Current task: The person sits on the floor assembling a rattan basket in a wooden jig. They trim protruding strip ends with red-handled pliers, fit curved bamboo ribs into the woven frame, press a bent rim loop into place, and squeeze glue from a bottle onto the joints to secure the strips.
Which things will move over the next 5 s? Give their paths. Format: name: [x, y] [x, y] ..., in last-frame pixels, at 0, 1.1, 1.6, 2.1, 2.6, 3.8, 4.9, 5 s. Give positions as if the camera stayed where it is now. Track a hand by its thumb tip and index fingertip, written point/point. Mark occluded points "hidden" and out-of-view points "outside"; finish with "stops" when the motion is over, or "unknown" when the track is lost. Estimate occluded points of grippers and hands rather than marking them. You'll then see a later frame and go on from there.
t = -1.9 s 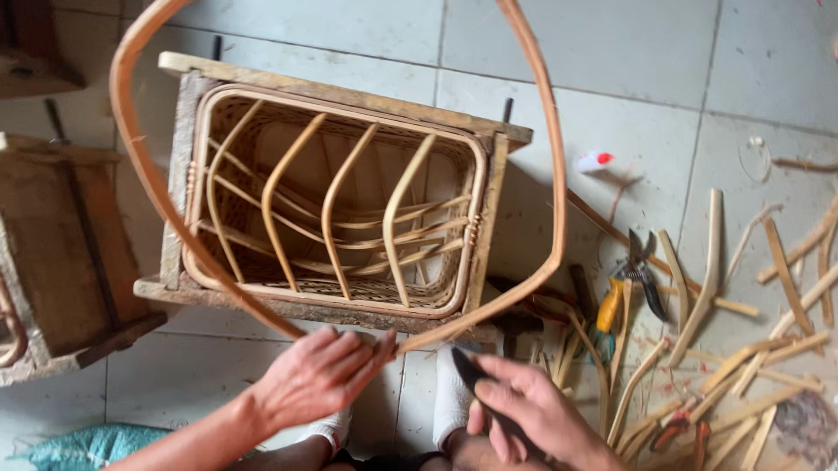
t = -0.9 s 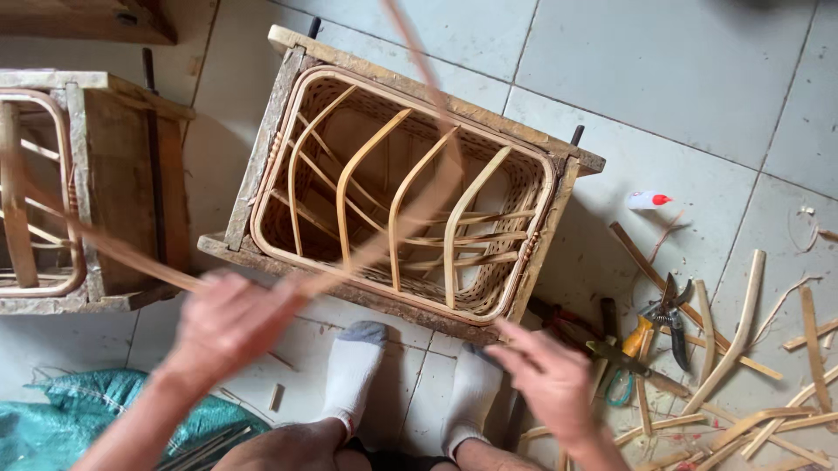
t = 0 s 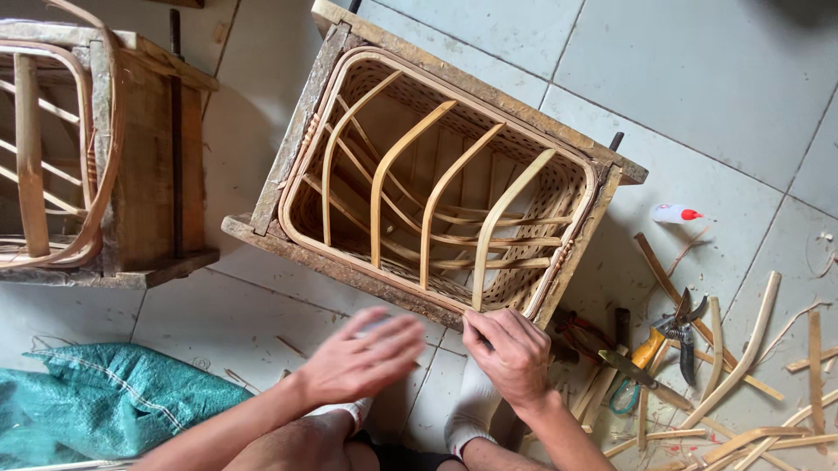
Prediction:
left hand: [411, 359]/[429, 338] [424, 358]/[436, 333] [443, 366]/[437, 341] [442, 369]/[427, 343] [441, 369]/[428, 347] [448, 363]/[455, 339] [433, 363]/[437, 338] [435, 363]/[437, 339]
right hand: [467, 321]/[470, 316] [498, 340]/[497, 329] [498, 337]/[500, 327] [504, 338]/[499, 328] [516, 344]/[514, 328] [497, 332]/[504, 333] [524, 335]/[515, 314] [517, 342]/[509, 318]

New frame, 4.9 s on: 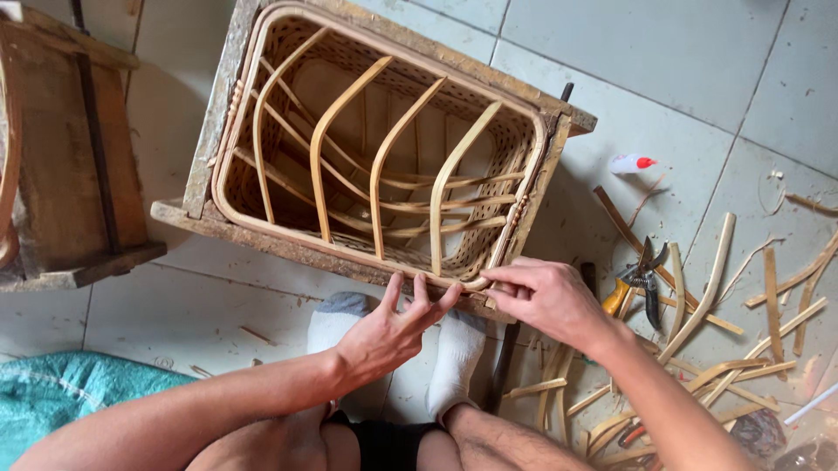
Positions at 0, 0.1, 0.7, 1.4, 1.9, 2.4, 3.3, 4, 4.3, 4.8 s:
glue bottle with red cap: [630, 164] [630, 164] [630, 164] [629, 160] [546, 313] [526, 311] [508, 307] [495, 302] [545, 270] [549, 200]
left hand: [404, 333]/[406, 309] [406, 334]/[406, 310] [403, 336]/[403, 310] [401, 332]/[400, 315] [424, 334]/[422, 314] [419, 334]/[407, 315] [417, 333]/[418, 302] [414, 333]/[421, 307] [411, 334]/[417, 310] [393, 339]/[398, 313]
right hand: [488, 295]/[479, 275] [482, 303]/[474, 280] [470, 293]/[475, 285] [601, 118]/[655, 107] [532, 326]/[541, 289] [529, 329]/[533, 290] [514, 325]/[513, 287] [502, 319]/[501, 285] [533, 283]/[542, 249] [541, 180]/[542, 162]

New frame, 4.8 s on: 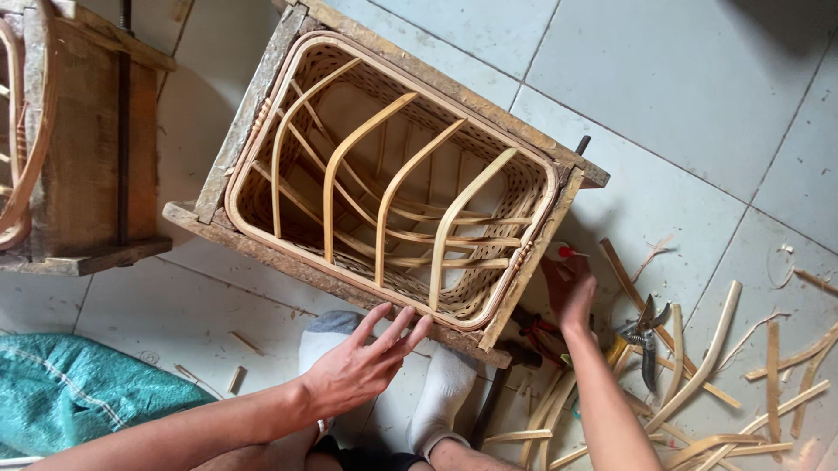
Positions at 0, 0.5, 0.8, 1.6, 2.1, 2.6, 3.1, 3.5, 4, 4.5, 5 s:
glue bottle with red cap: [557, 253] [555, 256] [555, 256] [555, 256] [555, 256] [555, 256] [555, 256] [555, 256] [555, 256] [570, 287] [527, 359]
left hand: [383, 369]/[392, 343] [387, 367]/[401, 337] [389, 371]/[393, 344] [398, 374]/[401, 348] [400, 374]/[398, 346] [407, 376]/[412, 341] [399, 376]/[399, 351] [399, 378]/[397, 353] [390, 379]/[388, 364] [388, 376]/[385, 361] [397, 380]/[394, 363]
right hand: [550, 231]/[553, 213] [453, 329]/[451, 308] [456, 325]/[454, 315] [475, 331]/[473, 321] [472, 323]/[480, 315] [479, 334]/[478, 321] [459, 331]/[471, 326] [476, 338]/[475, 325] [540, 302]/[540, 318] [541, 270]/[568, 246] [522, 374]/[536, 334]

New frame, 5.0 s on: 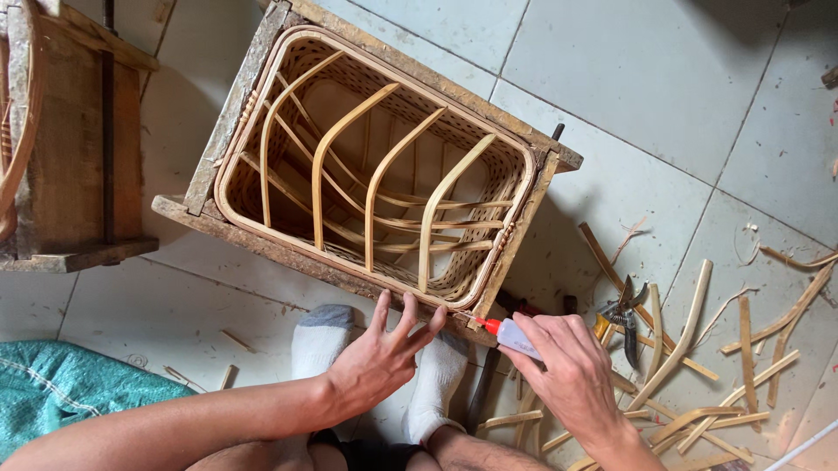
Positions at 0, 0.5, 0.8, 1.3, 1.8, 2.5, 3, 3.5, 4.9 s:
glue bottle with red cap: [515, 338] [508, 335] [500, 332] [479, 326] [470, 325] [452, 313] [453, 300] [511, 322] [525, 323]
left hand: [390, 369]/[386, 353] [395, 373]/[387, 358] [392, 373]/[386, 355] [392, 369]/[388, 350] [394, 371]/[386, 356] [403, 369]/[397, 342] [408, 361]/[403, 338] [413, 365]/[412, 349] [393, 358]/[398, 335]
right hand: [511, 353]/[521, 313] [509, 352]/[514, 314] [493, 347]/[504, 309] [476, 340]/[484, 307] [466, 335]/[476, 307] [453, 323]/[456, 294] [452, 310]/[456, 284] [500, 336]/[512, 299] [527, 341]/[522, 304]

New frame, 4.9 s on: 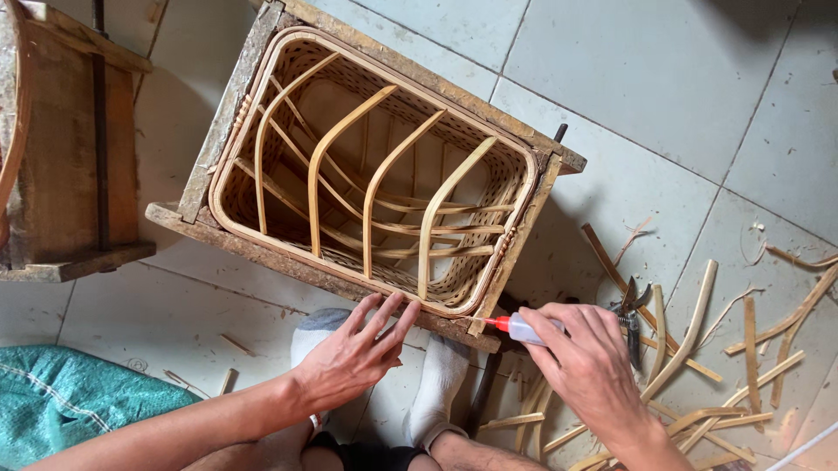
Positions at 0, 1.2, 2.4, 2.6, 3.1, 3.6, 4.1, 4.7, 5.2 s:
glue bottle with red cap: [526, 328] [528, 255] [525, 248] stops
rattan basket in wooden jig: [371, 174] [371, 174] [371, 174] [371, 174] [371, 174] [371, 174] [371, 174] [369, 161] [350, 136]
left hand: [393, 361]/[398, 338] [378, 348]/[408, 316] [372, 345]/[407, 313] [395, 344]/[406, 311] [378, 306]/[372, 323] [397, 287]/[396, 310] [328, 267]/[340, 293] [300, 218]/[303, 256] [251, 215]/[256, 193]
right hand: [528, 346]/[524, 309] [511, 241]/[536, 216] [461, 314]/[457, 310] [458, 311]/[454, 304] [440, 303]/[437, 292] [428, 294]/[424, 281] [525, 321]/[523, 305] [522, 114]/[531, 113] [481, 221]/[491, 236]

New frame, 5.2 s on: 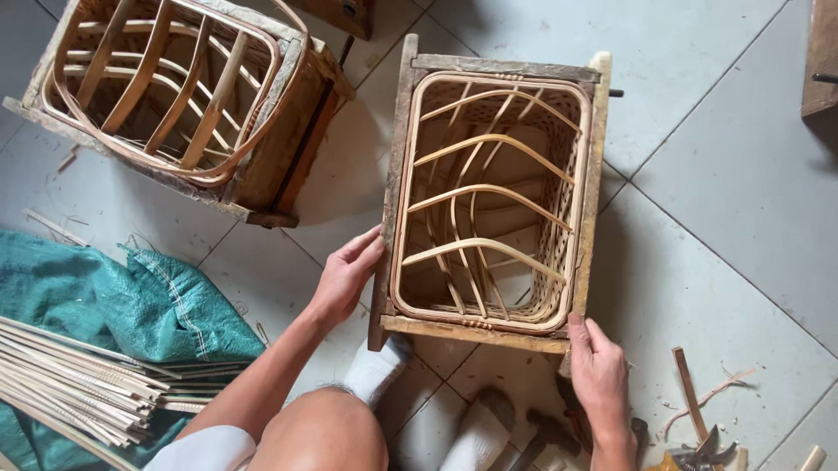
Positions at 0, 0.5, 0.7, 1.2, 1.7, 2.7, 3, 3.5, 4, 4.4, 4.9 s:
glue bottle with red cap: [612, 360] [612, 360] [612, 360] [609, 350] [614, 385] [476, 342] [496, 344] [510, 346] [526, 350] [546, 355] [584, 369]
left hand: [382, 235]/[389, 219] [388, 256]/[392, 233] [391, 262]/[391, 233] [397, 293]/[390, 256] [394, 314]/[379, 271] [409, 343]/[412, 320] [409, 341]/[402, 324] [410, 341]/[394, 331] [407, 341]/[390, 332] [405, 343]/[390, 335] [402, 346]/[388, 332]
right hand: [575, 315]/[577, 333] [631, 381]/[622, 367] [656, 390]/[677, 382] [595, 339]/[652, 307] [589, 388]/[615, 364] [493, 369]/[489, 325] [512, 370]/[508, 327] [527, 371]/[522, 330] [535, 372]/[535, 334] [555, 378]/[556, 341] [591, 392]/[594, 353]

